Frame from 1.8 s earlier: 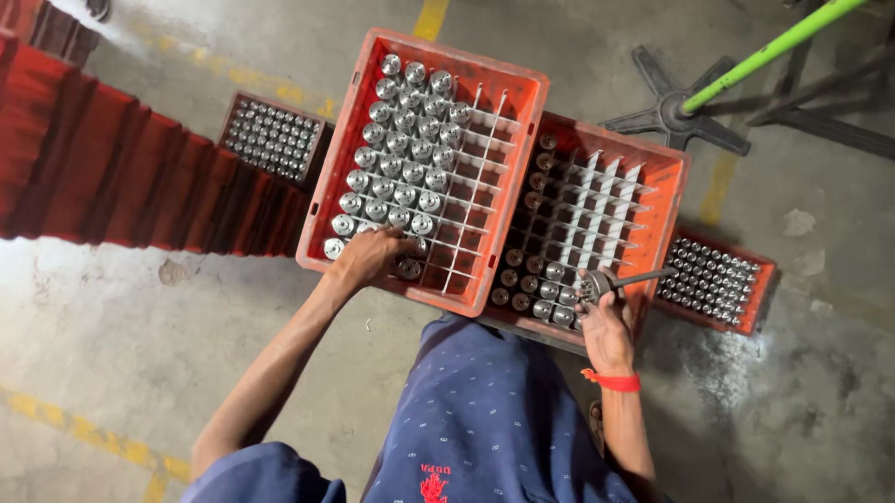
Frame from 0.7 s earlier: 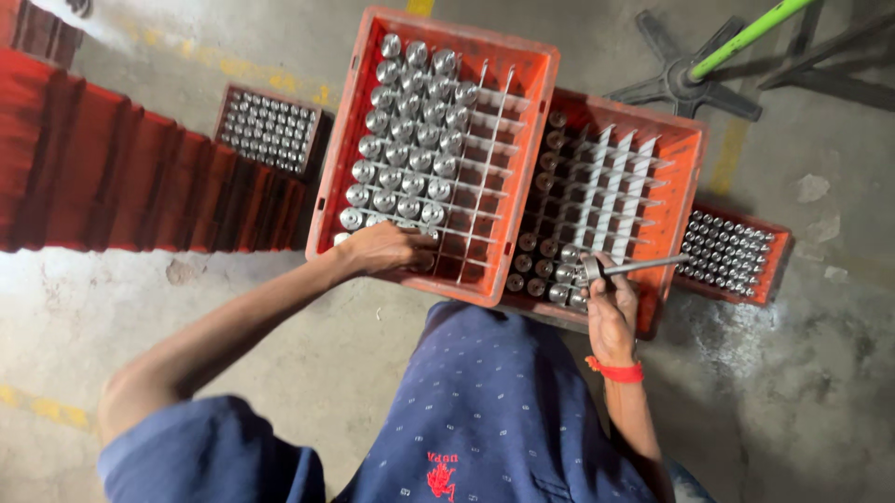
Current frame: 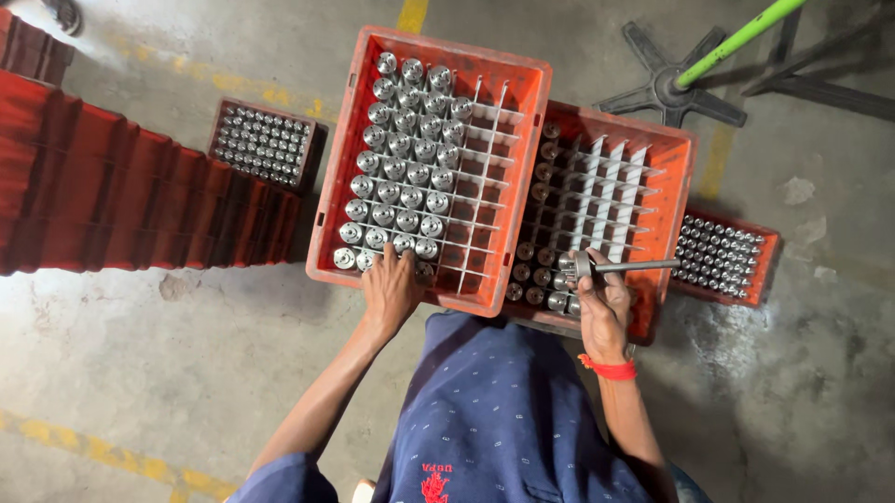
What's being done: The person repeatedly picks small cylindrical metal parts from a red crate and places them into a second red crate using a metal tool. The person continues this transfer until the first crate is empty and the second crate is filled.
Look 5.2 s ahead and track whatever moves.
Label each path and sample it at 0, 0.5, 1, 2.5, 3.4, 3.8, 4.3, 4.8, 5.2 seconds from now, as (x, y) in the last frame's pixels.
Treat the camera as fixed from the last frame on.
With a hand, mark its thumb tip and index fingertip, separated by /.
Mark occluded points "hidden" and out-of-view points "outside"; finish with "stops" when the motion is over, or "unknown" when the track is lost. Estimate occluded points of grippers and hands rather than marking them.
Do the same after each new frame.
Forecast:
metal pin gauge tool with long handle: (601, 267) (643, 282) (596, 336) (405, 461) (263, 486) outside outside (423, 468) (449, 446)
cylindrical steel part: (422, 271) (399, 281) (506, 333) (276, 395) outside stops
cylindrical steel part: (427, 247) (427, 247) (427, 247) (427, 247) (47, 338) (223, 383) (309, 471) (321, 413) outside
left hand: (428, 280)/(405, 264) (421, 295)/(409, 260) (520, 353)/(510, 331) (257, 408)/(309, 367) outside outside/(18, 476) outside/(293, 471) (311, 421)/(355, 394) outside
right hand: (582, 280)/(588, 252) (617, 290)/(631, 262) (569, 354)/(577, 311) (355, 476)/(384, 425) outside/(261, 448) outside/(190, 486) outside/(260, 502) (396, 459)/(413, 430) (457, 384)/(446, 404)

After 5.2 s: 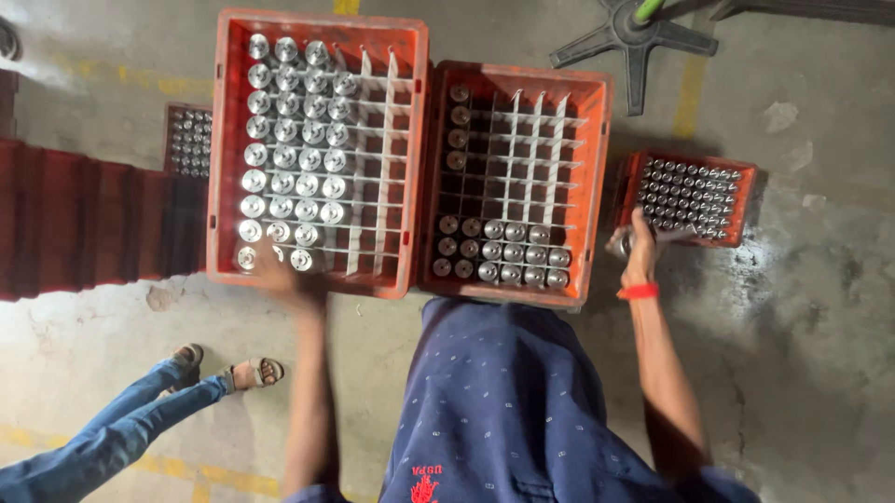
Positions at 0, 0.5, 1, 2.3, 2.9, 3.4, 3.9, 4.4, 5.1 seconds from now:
metal pin gauge tool with long handle: (638, 239) (604, 210) (692, 230) (546, 279) (604, 270) (576, 286) (539, 262) (533, 268) (560, 272)
cylindrical steel part: (331, 212) (331, 212) (336, 213) (500, 296) (526, 274) (519, 282) stops
cylindrical steel part: (333, 187) (333, 187) (333, 187) (333, 187) (333, 187) (333, 187) (332, 248) (458, 292) (496, 296)
left hand: (317, 233)/(274, 216) (251, 203)/(228, 216) (323, 219)/(308, 188) (501, 306)/(503, 281) (509, 291)/(527, 248) (405, 261)/(406, 240) (366, 219)/(346, 203) (481, 280)/(470, 261) (508, 304)/(496, 275)
right hand: (642, 192)/(630, 212) (575, 214)/(584, 205) (717, 191)/(668, 197) (523, 298)/(527, 258) (578, 269)/(592, 247) (556, 291)/(563, 270) (519, 276)/(529, 250) (517, 286)/(522, 255) (544, 289)/(546, 264)

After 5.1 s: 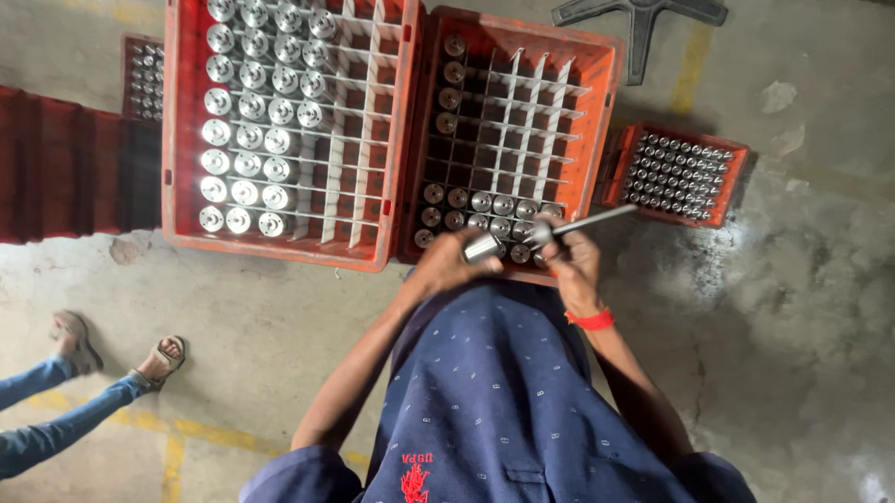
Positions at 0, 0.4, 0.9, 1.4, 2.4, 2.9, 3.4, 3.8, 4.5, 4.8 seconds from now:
metal pin gauge tool with long handle: (561, 229) (561, 227) (549, 226) (564, 225) (526, 221) (517, 245) (589, 224) (557, 238) (531, 212) (533, 233)
cylindrical steel part: (482, 249) (431, 184) (446, 178) (444, 177) (444, 177) (444, 177) (444, 177) (405, 188) (429, 178) (429, 178)
cylindrical steel part: (309, 115) (309, 115) (309, 115) (309, 115) (483, 239) (482, 263) (414, 150) (429, 156) stops
cylindrical steel part: (312, 84) (312, 84) (312, 84) (312, 84) (312, 84) (312, 84) (312, 84) (312, 84) (297, 81) (291, 115)
left hand: (494, 265)/(482, 230) (448, 177)/(452, 152) (476, 180)/(484, 150) (435, 180)/(446, 153) (488, 250)/(484, 225) (483, 283)/(486, 253) (435, 168)/(424, 131) (441, 181)/(445, 150) (331, 93)/(306, 63) (355, 136)/(360, 103)
right hand: (540, 249)/(544, 219) (540, 242)/(550, 213) (526, 239)/(534, 212) (544, 237)/(553, 212) (513, 244)/(519, 202) (499, 272)/(500, 233) (570, 232)/(577, 210) (540, 249)/(547, 226) (510, 228)/(519, 199) (511, 245)/(519, 215)

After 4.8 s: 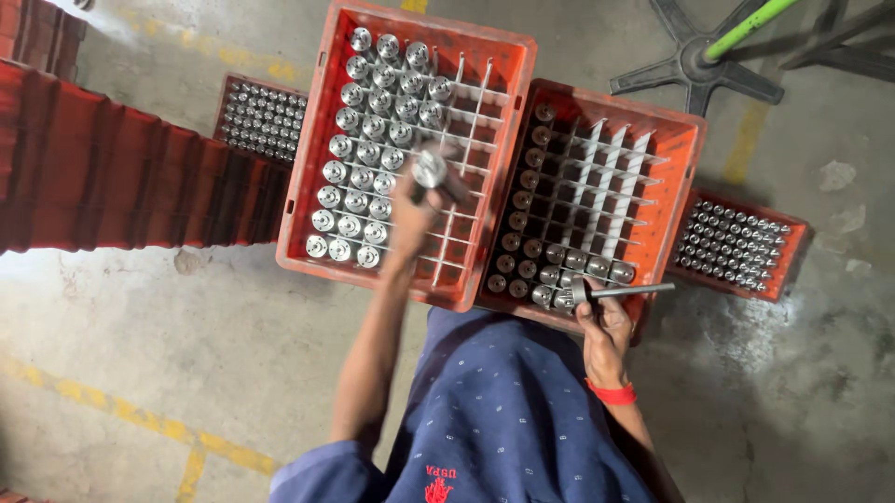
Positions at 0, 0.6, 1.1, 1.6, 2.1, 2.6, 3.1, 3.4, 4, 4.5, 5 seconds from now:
metal pin gauge tool with long handle: (600, 293) (588, 312) (639, 285) (613, 308) (600, 306) (594, 302) (618, 298) (621, 303) (607, 314) (602, 315) (603, 325)
cylindrical steel part: (429, 170) (551, 317) (519, 243) stops
cylindrical steel part: (432, 113) (432, 113) (432, 113) (432, 113) (408, 138) (551, 310) (547, 289) (535, 247) (541, 253) stops
cylindrical steel part: (439, 88) (439, 88) (439, 88) (439, 88) (439, 88) (439, 88) (439, 88) (439, 88) (429, 127) (467, 187) (560, 328)
left hand: (451, 187)/(455, 157) (546, 332)/(550, 303) (522, 264)/(521, 234) (431, 186)/(430, 160) (447, 155)/(424, 124) (552, 324)/(551, 301) (553, 305)/(544, 272) (523, 262)/(544, 241) (436, 127)/(418, 91) (484, 185)/(488, 175) (555, 340)/(555, 318)
right hand: (577, 303)/(586, 274) (570, 332)/(577, 291) (615, 296)/(625, 272) (594, 313)/(604, 292) (580, 313)/(592, 290) (578, 320)/(587, 281) (596, 313)/(606, 284) (600, 315)/(614, 289) (585, 320)/(598, 296) (578, 326)/(592, 297) (584, 343)/(594, 303)

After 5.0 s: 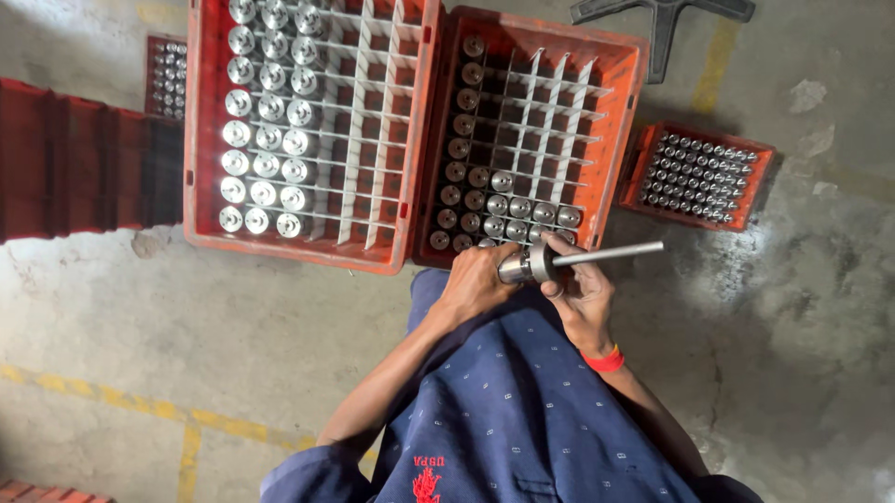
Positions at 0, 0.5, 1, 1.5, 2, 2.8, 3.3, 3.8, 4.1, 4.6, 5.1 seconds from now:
metal pin gauge tool with long handle: (562, 260) (582, 241) (596, 246) (541, 221) (539, 242) (574, 245) (584, 246) (558, 241) (544, 229) (549, 239) (540, 235)
cylindrical steel part: (515, 268) (516, 257) (510, 203) stops
cylindrical steel part: (292, 198) (292, 198) (292, 198) (298, 208) (453, 237) (511, 258) (532, 203) (526, 210) stops
cylindrical steel part: (299, 113) (299, 113) (299, 113) (299, 113) (299, 113) (299, 113) (299, 113) (299, 113) (329, 132) (337, 135) (452, 210)
left hand: (515, 283)/(514, 259) (527, 270)/(518, 238) (473, 226)/(492, 204) (311, 209)/(284, 200) (462, 245)/(455, 226) (519, 269)/(511, 241) (500, 224)/(531, 201) (349, 154)/(312, 121) (342, 115)/(328, 115) (343, 136)/(319, 124) (468, 211)/(457, 204)
right hand: (541, 282)/(552, 236) (565, 255)/(569, 228) (575, 257)/(585, 231) (523, 236)/(528, 210) (519, 256)/(525, 225) (558, 256)/(562, 232) (563, 256)/(575, 232) (541, 250)/(550, 228) (527, 241)/(535, 218) (531, 249)/(541, 227) (523, 250)/(529, 224)

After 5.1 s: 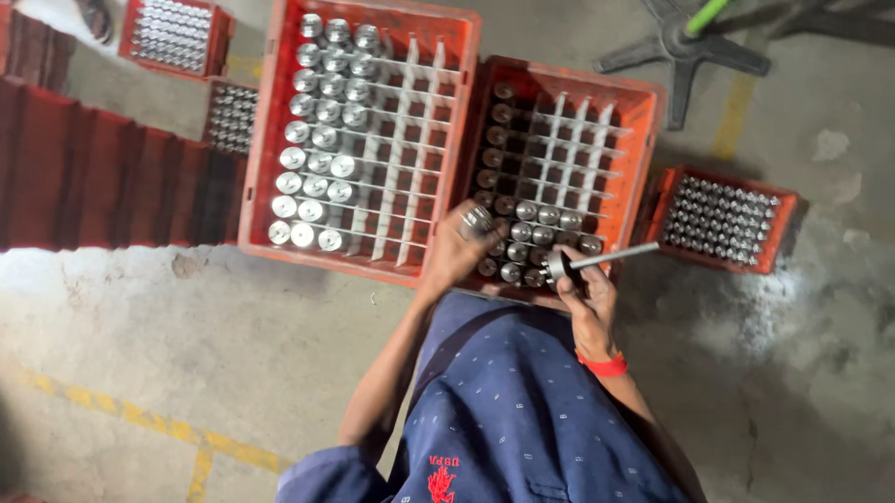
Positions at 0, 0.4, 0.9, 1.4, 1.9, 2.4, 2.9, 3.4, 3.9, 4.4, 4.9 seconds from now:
metal pin gauge tool with long handle: (576, 263) (563, 294) (647, 271) (612, 288) (577, 279) (566, 275) (570, 298) (620, 268) (592, 285) (571, 281) (560, 278)
cylindrical steel part: (477, 224) (528, 302) (574, 239) (582, 239) stops
cylindrical steel part: (343, 166) (343, 166) (343, 166) (343, 166) (333, 184) (516, 285) (533, 304) (505, 211) (504, 203) stops
cylindrical steel part: (338, 191) (338, 191) (338, 191) (338, 191) (338, 191) (338, 191) (338, 191) (338, 191) (338, 191) (344, 217) (518, 290)
left hand: (494, 232)/(482, 224) (527, 322)/(533, 296) (551, 252)/(581, 225) (436, 225)/(446, 206) (365, 190)/(339, 171) (519, 293)/(516, 276) (530, 322)/(534, 298) (507, 236)/(506, 202) (416, 236)/(420, 219) (368, 222)/(343, 201) (517, 297)/(520, 277)
right hand: (557, 280)/(564, 251) (546, 316)/(551, 276) (628, 276)/(641, 257) (592, 293)/(601, 274) (559, 288)/(568, 265) (548, 294)/(558, 258) (553, 316)/(562, 279) (596, 277)/(606, 255) (575, 294)/(584, 272) (555, 293)/(563, 270) (545, 295)/(553, 261)

